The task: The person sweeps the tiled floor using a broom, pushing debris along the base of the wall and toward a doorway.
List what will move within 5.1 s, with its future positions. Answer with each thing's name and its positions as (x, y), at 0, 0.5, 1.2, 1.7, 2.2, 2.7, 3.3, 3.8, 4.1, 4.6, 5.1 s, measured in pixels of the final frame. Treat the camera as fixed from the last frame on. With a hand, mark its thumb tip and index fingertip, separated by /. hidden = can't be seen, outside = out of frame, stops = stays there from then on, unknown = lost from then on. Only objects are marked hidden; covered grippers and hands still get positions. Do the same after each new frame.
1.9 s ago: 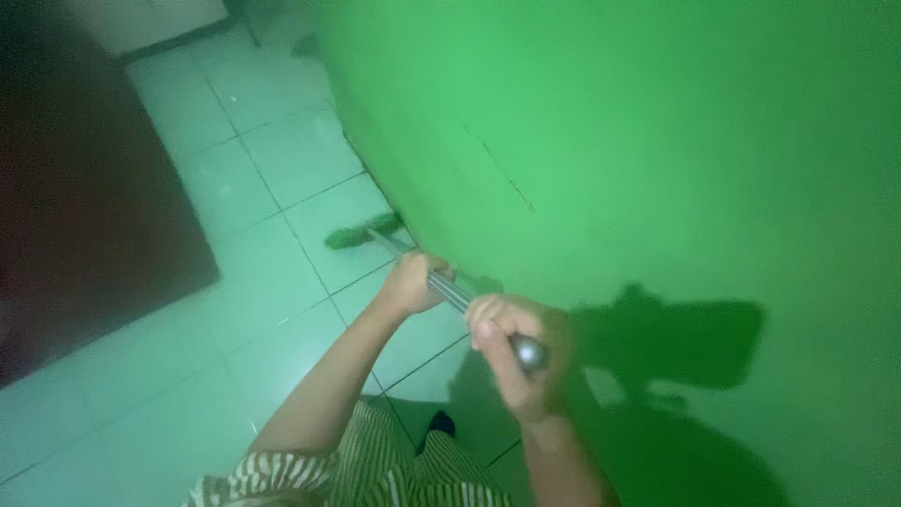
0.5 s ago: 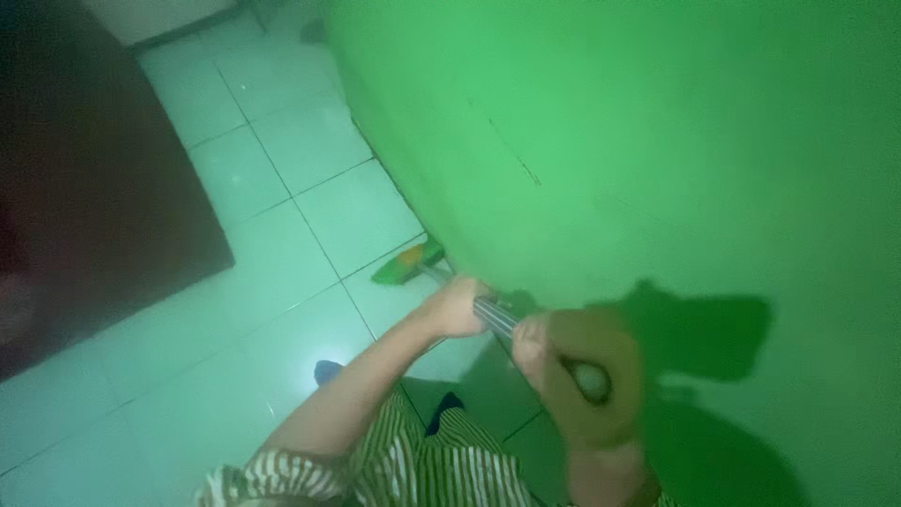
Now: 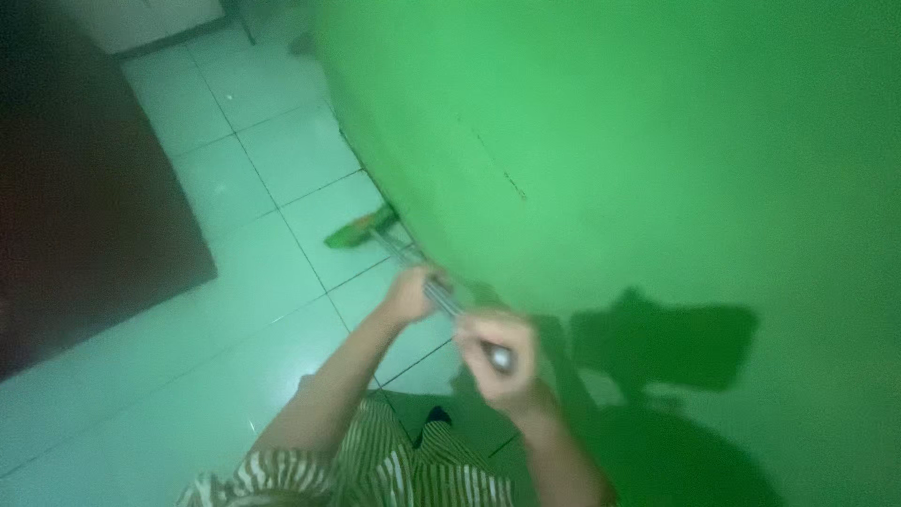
green and orange broom with metal handle: (404, 256) (376, 268) (347, 248) (357, 227) (372, 249) (376, 266) (431, 270) (469, 244) (495, 266) (470, 292) (467, 387)
left hand: (446, 292)/(445, 289) (447, 297)/(447, 286) (420, 276)/(419, 270) (413, 254)/(396, 253) (448, 274)/(435, 274) (449, 278)/(438, 280) (488, 292)/(471, 294) (477, 270)/(472, 266) (487, 276)/(495, 274) (462, 314)/(475, 316) (465, 411)/(476, 425)
right hand: (459, 332)/(470, 324) (442, 335)/(446, 333) (410, 278)/(425, 299) (389, 269)/(395, 278) (453, 290)/(450, 307) (457, 285)/(459, 306) (496, 294)/(497, 325) (512, 256)/(507, 275) (541, 319)/(533, 337) (490, 337)/(479, 364) (414, 465)/(387, 477)

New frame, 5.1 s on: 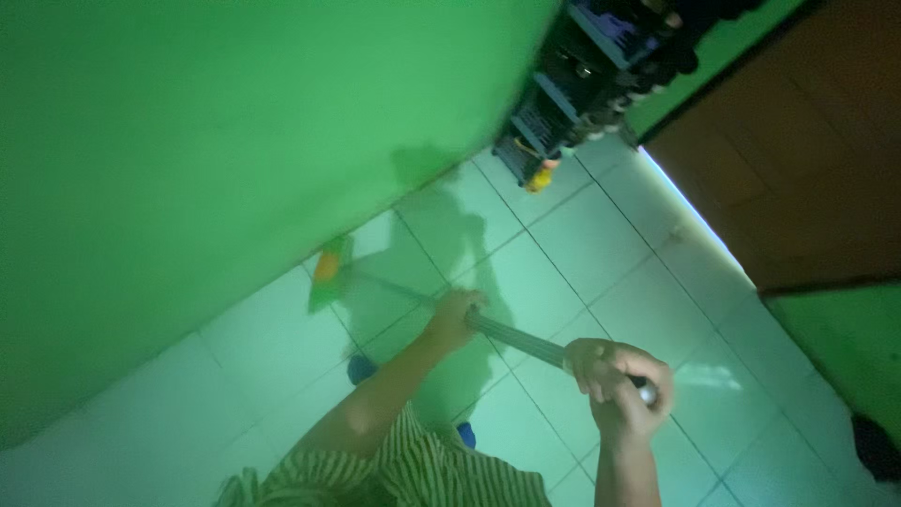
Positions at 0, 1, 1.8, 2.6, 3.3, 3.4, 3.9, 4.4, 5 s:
green and orange broom with metal handle: (479, 323) (523, 346) (605, 364) (635, 295) (736, 231) (728, 236) (712, 199) (695, 195) (723, 178)
left hand: (472, 317)/(483, 306) (510, 348)/(519, 340) (619, 403)/(634, 398) (608, 377)/(578, 354) (699, 312)/(672, 290) (696, 319)/(667, 294) (679, 252)/(664, 246) (663, 262)/(640, 251) (689, 254)/(655, 245)
right hand: (604, 376)/(615, 397) (599, 402)/(603, 417) (769, 459)/(761, 484) (622, 411)/(649, 441) (757, 291)/(747, 304) (761, 285)/(755, 298) (697, 216)/(694, 229) (714, 211)/(706, 224) (760, 180)/(757, 193)

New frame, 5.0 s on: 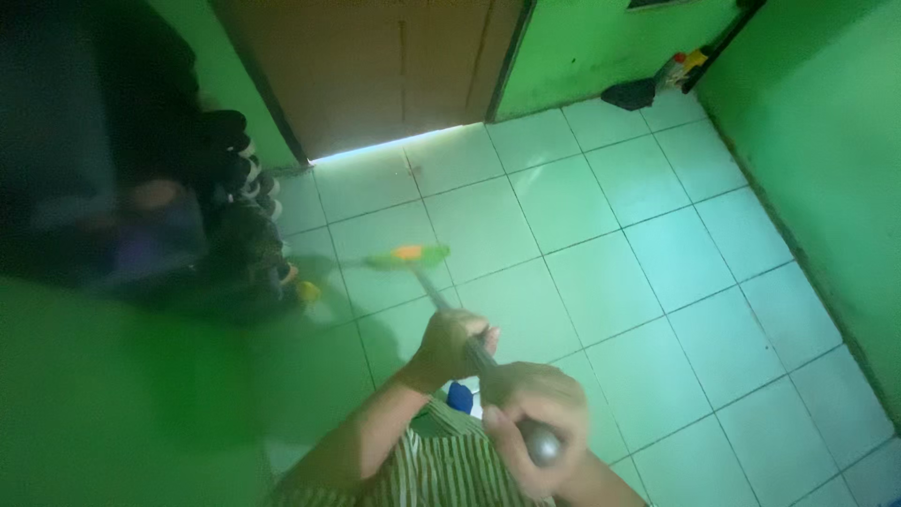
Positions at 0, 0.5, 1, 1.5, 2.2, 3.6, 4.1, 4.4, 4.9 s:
green and orange broom with metal handle: (443, 307) (440, 261) (431, 299) (432, 327) (446, 296) (391, 308) (414, 257) (437, 313) (446, 276)
left hand: (499, 337)/(472, 348) (477, 294)/(462, 301) (475, 324)/(461, 333) (493, 355)/(475, 369) (494, 331)/(464, 337) (426, 352)/(411, 356) (436, 288)/(421, 291) (467, 358)/(450, 355) (477, 320)/(461, 324)
right hand: (488, 403)/(503, 421) (450, 358)/(455, 377) (470, 379)/(476, 402) (518, 447)/(531, 458) (499, 423)/(513, 445) (396, 442)/(412, 450) (389, 359)/(399, 367) (414, 430)/(432, 442) (456, 444)/(479, 458)

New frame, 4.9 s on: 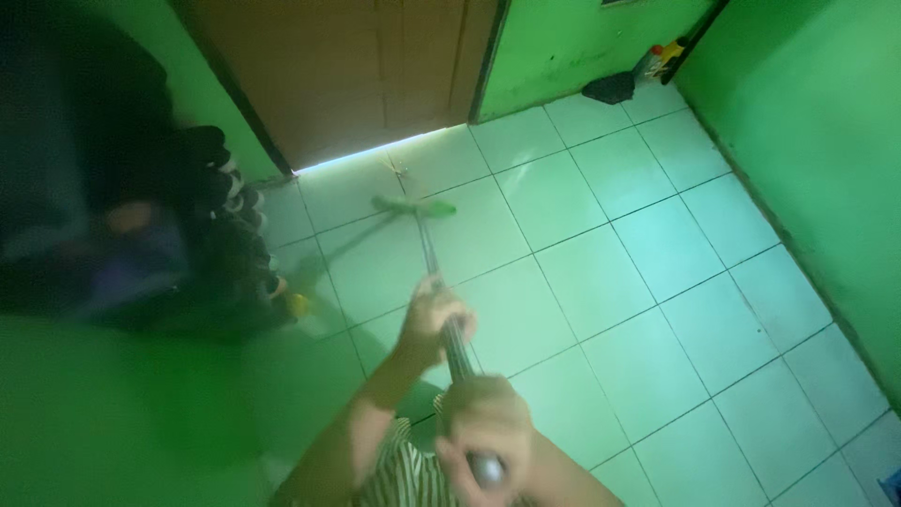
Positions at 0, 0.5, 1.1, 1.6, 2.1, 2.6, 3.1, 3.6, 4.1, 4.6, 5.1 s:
green and orange broom with metal handle: (434, 275) (421, 274) (381, 308) (439, 302) (444, 253) (437, 282) (476, 315) (456, 256) (452, 297) (438, 340) (398, 265)
left hand: (469, 317)/(454, 322) (442, 306)/(429, 305) (409, 345)/(400, 353) (468, 330)/(456, 337) (478, 287)/(469, 285) (466, 310)/(454, 312) (547, 356)/(518, 356) (494, 290)/(475, 288) (482, 340)/(468, 338) (496, 392)/(476, 398) (430, 309)/(415, 309)
right hand: (451, 444)/(475, 456) (406, 389)/(417, 393) (388, 463)/(388, 449) (444, 419)/(457, 435) (466, 367)/(481, 380) (450, 358)/(461, 380) (535, 367)/(547, 392) (489, 348)/(499, 361) (471, 385)/(483, 397) (512, 463)/(539, 470) (404, 385)/(409, 387)

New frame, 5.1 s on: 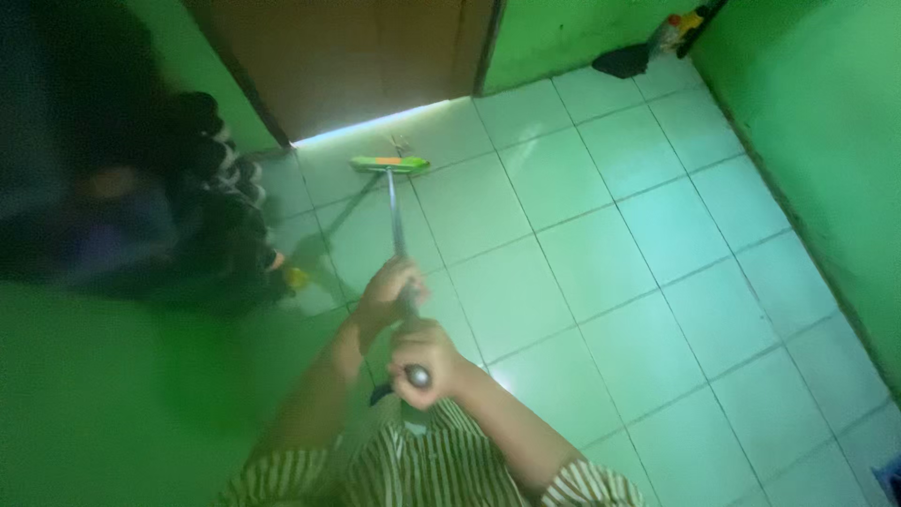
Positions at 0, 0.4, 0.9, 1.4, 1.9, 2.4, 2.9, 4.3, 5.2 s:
green and orange broom with metal handle: (400, 251) (402, 313) (403, 256) (429, 282) (422, 289) (422, 268) (392, 285) (437, 313) (457, 291)
left hand: (431, 296)/(416, 296) (454, 349)/(431, 367) (440, 284)/(424, 287) (458, 323)/(443, 326) (469, 336)/(442, 345) (456, 313)/(433, 314) (435, 331)/(417, 337) (478, 356)/(454, 372) (482, 334)/(468, 333)
right hand: (401, 373)/(407, 375) (416, 472)/(444, 475) (420, 377)/(430, 378) (437, 401)/(449, 408) (430, 467)/(457, 457) (427, 405)/(442, 412) (418, 418)/(438, 423) (449, 457)/(451, 434) (447, 379)/(458, 395)

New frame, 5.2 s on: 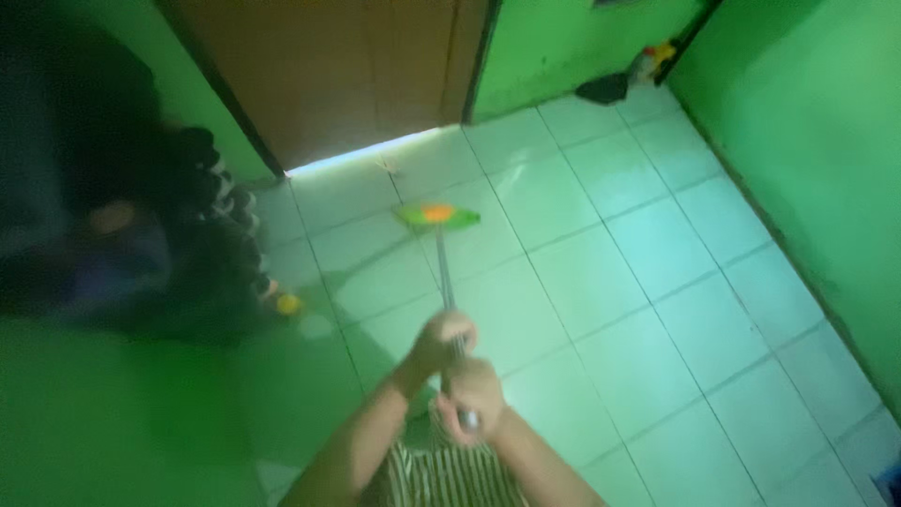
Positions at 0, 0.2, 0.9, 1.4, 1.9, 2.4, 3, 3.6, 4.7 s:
green and orange broom with metal handle: (449, 304) (445, 282) (418, 275) (410, 353) (384, 278) (430, 297) (416, 307) (456, 328) (452, 265)
left hand: (475, 347)/(460, 347) (476, 324)/(454, 325) (446, 309)/(435, 312) (460, 387)/(433, 405) (406, 295)/(393, 304) (459, 330)/(442, 341) (449, 335)/(432, 348) (490, 360)/(473, 374) (475, 310)/(469, 308)
right hand: (441, 392)/(453, 408) (438, 381)/(450, 395) (415, 363)/(423, 372) (423, 474)/(439, 482) (368, 383)/(371, 387) (422, 395)/(444, 403) (439, 416)/(447, 421) (441, 439)/(459, 457) (457, 330)/(465, 342)

